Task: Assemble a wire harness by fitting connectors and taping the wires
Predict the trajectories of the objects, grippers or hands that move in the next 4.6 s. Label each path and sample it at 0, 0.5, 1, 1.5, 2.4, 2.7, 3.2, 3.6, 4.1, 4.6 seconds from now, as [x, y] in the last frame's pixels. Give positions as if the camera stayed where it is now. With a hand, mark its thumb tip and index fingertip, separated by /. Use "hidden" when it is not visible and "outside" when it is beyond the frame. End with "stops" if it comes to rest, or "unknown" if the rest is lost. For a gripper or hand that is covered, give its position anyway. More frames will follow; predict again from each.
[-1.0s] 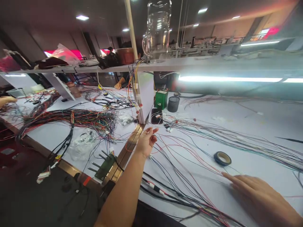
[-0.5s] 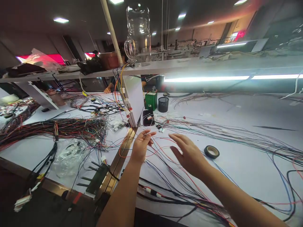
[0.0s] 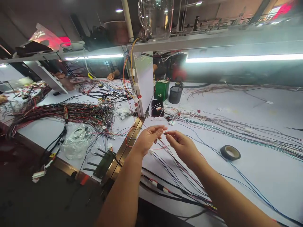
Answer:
red, blue and black wire harness with white connector: [173, 167] [171, 167] [173, 167] [174, 170] [174, 170] [174, 173] stops
left hand: [163, 130]/[165, 126] [152, 155]/[153, 153] [157, 148]/[156, 143] [159, 149]/[158, 146] [160, 151]/[159, 147] [156, 149]/[157, 146] [157, 150]/[157, 146] [158, 150]/[157, 147] [161, 150]/[159, 147] [158, 147]/[160, 143]
right hand: [166, 135]/[164, 136] [165, 144]/[162, 144] [170, 148]/[169, 151] [167, 151]/[167, 154] [167, 153]/[164, 154] [170, 150]/[166, 145] [168, 152]/[164, 154] [166, 152]/[165, 156] [164, 151]/[164, 154] [165, 149]/[159, 150]

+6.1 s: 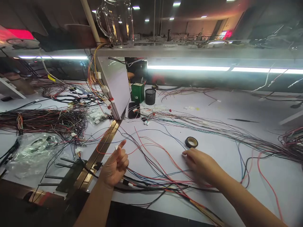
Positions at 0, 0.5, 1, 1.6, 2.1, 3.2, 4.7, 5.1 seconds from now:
red, blue and black wire harness with white connector: [149, 175] [150, 180] [152, 176] [156, 176] [153, 174] [153, 181] [156, 185] [152, 182]
left hand: [120, 147]/[124, 143] [132, 149]/[132, 147] [130, 151]/[131, 148] [131, 151]/[131, 148] [131, 151]/[131, 148] [131, 152]/[132, 150] [133, 154]/[135, 156] [124, 157]/[133, 152]
right hand: [188, 157]/[182, 156] [181, 163]/[179, 161] [182, 163]/[177, 157] [192, 148]/[191, 149] [189, 163]/[179, 153] [182, 156]/[177, 157] [194, 152]/[191, 149] [186, 161]/[187, 143]

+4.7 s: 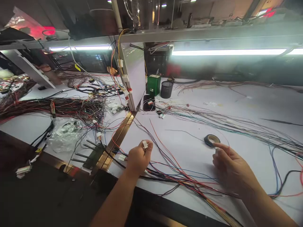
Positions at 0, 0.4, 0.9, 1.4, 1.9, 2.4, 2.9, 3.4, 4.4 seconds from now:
red, blue and black wire harness with white connector: [173, 175] [171, 172] [177, 173] [175, 175] [151, 159] [155, 153] [152, 157] [181, 150] [187, 149]
left hand: [150, 143]/[150, 145] [143, 144]/[150, 141] [140, 141]/[152, 137] [138, 137]/[151, 137] [129, 133]/[140, 133] [129, 133]/[143, 134] [133, 138]/[144, 131] [146, 159]/[151, 146] [134, 128]/[141, 126]
right hand: [218, 149]/[213, 146] [205, 157]/[207, 139] [213, 157]/[211, 143] [207, 173]/[197, 170] [151, 165]/[149, 155] [155, 154]/[152, 160] [152, 158]/[152, 162] [174, 142]/[169, 148] [181, 145]/[174, 155]

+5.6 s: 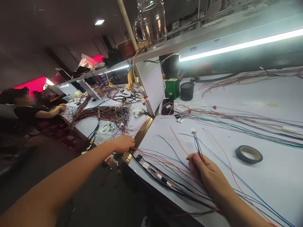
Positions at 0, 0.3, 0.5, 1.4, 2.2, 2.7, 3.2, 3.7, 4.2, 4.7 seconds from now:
red, blue and black wire harness with white connector: [201, 161] [201, 160] [201, 161] [173, 191] [170, 194] [187, 165] [187, 160] [181, 157] [182, 161] [182, 165]
left hand: [129, 148]/[130, 150] [131, 131]/[134, 131] [116, 109]/[116, 107] [180, 161]/[181, 160] [195, 176]/[205, 174] [180, 163]/[185, 165] [183, 139]/[193, 140] [178, 134]/[186, 135] [178, 133]/[188, 136] [179, 136]/[194, 138]
right hand: [192, 154]/[187, 162] [192, 155]/[188, 162] [192, 156]/[188, 163] [175, 187]/[177, 193] [177, 189]/[179, 194] [182, 166]/[179, 165] [180, 167]/[178, 164] [190, 159]/[185, 146] [199, 162]/[192, 153] [194, 162]/[187, 156]

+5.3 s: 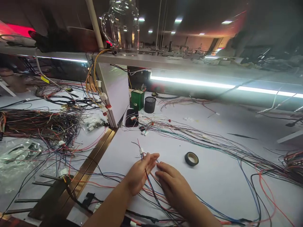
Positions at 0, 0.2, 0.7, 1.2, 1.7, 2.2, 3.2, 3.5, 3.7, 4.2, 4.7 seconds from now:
red, blue and black wire harness with white connector: [152, 186] [153, 187] [154, 188] [154, 188] [153, 188] [160, 183] [158, 190] [159, 189] [159, 189] [160, 185] [161, 184]
thin white wire: hidden hidden hidden hidden hidden hidden [198, 129] [198, 129] [198, 129] [198, 129] [246, 134]
left hand: [149, 154]/[158, 155] [149, 153]/[158, 155] [147, 151]/[157, 154] [146, 150]/[155, 152] [145, 150]/[155, 153] [144, 149]/[153, 152] [139, 148]/[145, 146] [141, 149]/[145, 147] [142, 149]/[146, 147] [144, 153]/[146, 148] [144, 153]/[146, 149]
right hand: [161, 178]/[155, 173] [161, 178]/[156, 175] [162, 177]/[157, 175] [160, 177]/[159, 175] [161, 177]/[158, 177] [189, 158]/[183, 152] [204, 137]/[205, 136] unknown

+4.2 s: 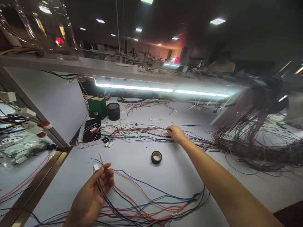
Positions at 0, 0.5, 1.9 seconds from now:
red, blue and black wire harness with white connector: [125, 202] [127, 200] [133, 206]
thin white wire: [167, 130] [169, 134] [207, 111]
left hand: [104, 172]/[108, 165] [106, 172]/[108, 166] [108, 174]/[111, 179]
right hand: [166, 131]/[166, 131] [169, 138]/[168, 137] [223, 121]/[216, 125]

